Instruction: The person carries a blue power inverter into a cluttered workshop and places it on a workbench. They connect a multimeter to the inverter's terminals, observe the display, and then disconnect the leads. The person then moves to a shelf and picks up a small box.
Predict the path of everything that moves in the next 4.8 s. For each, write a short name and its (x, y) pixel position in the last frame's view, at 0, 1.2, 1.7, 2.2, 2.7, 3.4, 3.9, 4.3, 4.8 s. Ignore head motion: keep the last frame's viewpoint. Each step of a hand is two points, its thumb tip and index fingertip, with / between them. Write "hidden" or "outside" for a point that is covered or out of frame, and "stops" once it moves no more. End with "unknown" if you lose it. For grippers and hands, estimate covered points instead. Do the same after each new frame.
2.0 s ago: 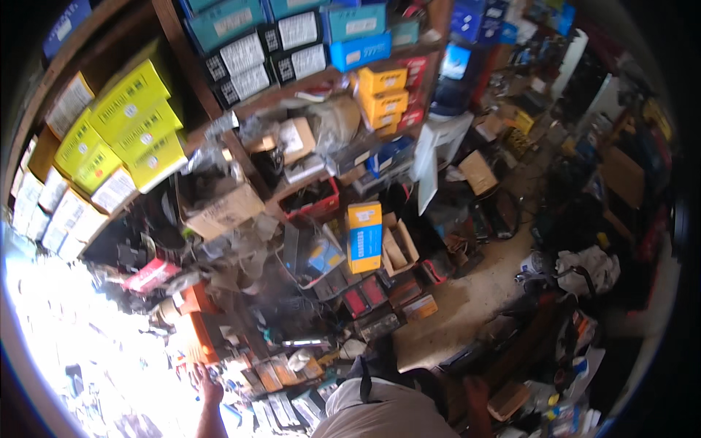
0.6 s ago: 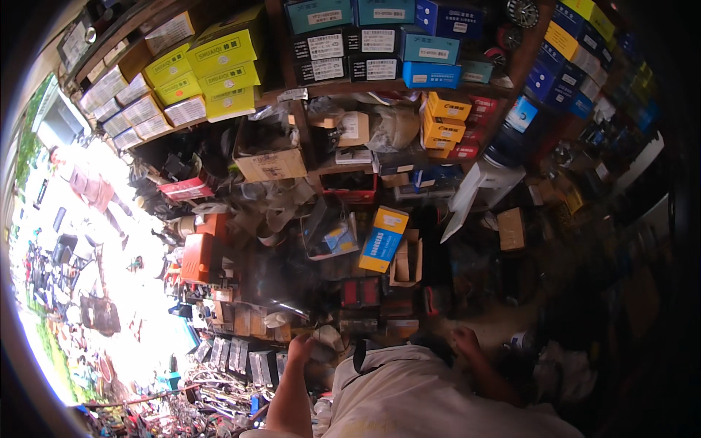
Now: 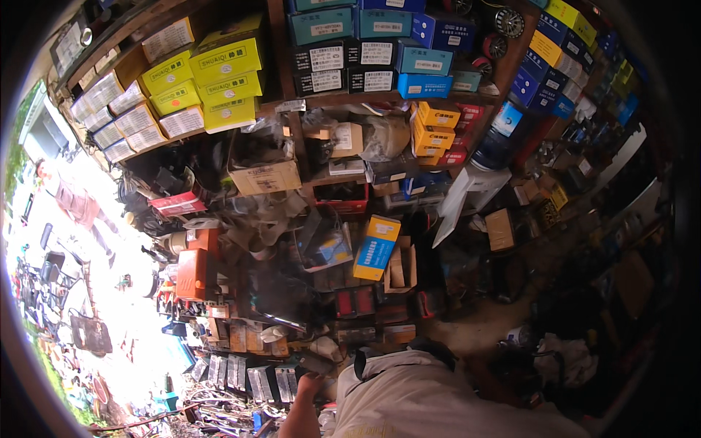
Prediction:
left hand: (321, 374)/(319, 374) (279, 298)/(305, 283) (281, 307)/(304, 295) (286, 302)/(310, 290) (231, 250)/(240, 247) (165, 138)/(181, 121) (219, 127)/(223, 121) (219, 117)/(227, 115) (214, 124)/(222, 117)
right hand: (461, 361)/(462, 358) (455, 353)/(459, 356) (451, 344)/(453, 349) (451, 347)/(453, 351) (451, 340)/(453, 341) (453, 339)/(455, 339) (453, 349)/(455, 351) (453, 350)/(456, 354) (452, 358)/(459, 358)

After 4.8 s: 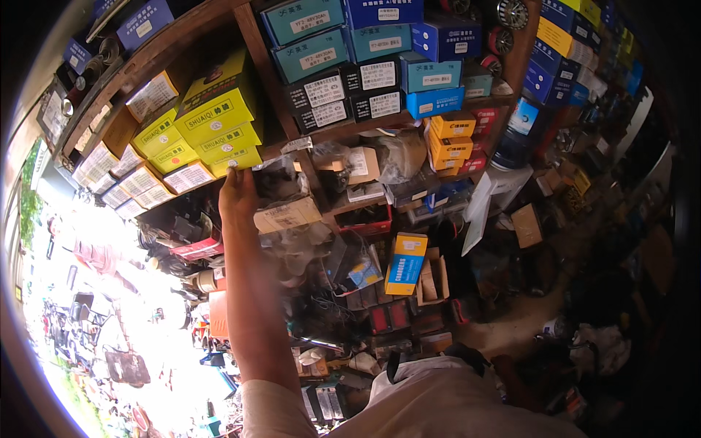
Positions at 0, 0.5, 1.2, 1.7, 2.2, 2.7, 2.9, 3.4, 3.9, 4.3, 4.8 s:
small brown cardboard box with white label: (363, 164) (363, 164) (363, 164) (363, 164) (363, 164) (363, 164) (363, 164) (363, 164) (363, 164) (351, 166) (346, 171)
tan plastic casing: (331, 165) (331, 165) (331, 165) (319, 159) (309, 161) (301, 163) (298, 164) (286, 180) (295, 176) (284, 181) (284, 181)
left hand: (225, 169)/(231, 160) (229, 170)/(235, 161) (299, 212)/(284, 202) (314, 220)/(295, 199) (314, 220)/(294, 200) (317, 220)/(296, 199) (318, 218)/(296, 198) (318, 217)/(297, 196) (319, 216)/(299, 193) (309, 219)/(292, 196) (309, 219)/(293, 195)
right hand: (490, 364)/(497, 363) (490, 358)/(494, 363) (390, 213)/(393, 195) (340, 164)/(342, 151) (327, 147)/(328, 143) (320, 145)/(320, 141) (321, 149)/(321, 145) (317, 154)/(317, 151) (318, 155)/(317, 154) (372, 168)/(372, 151) (352, 174)/(358, 154)

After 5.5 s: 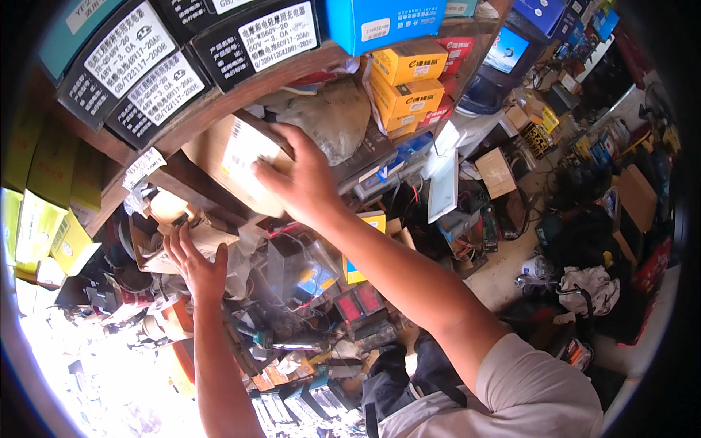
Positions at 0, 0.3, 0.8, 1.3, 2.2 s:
small brown cardboard box with white label: (243, 162) (210, 155) (202, 150) (197, 151) hidden
right hand: (255, 166)/(270, 128) (207, 145)/(216, 112) (193, 134)/(195, 118) (331, 176)/(342, 145) unknown

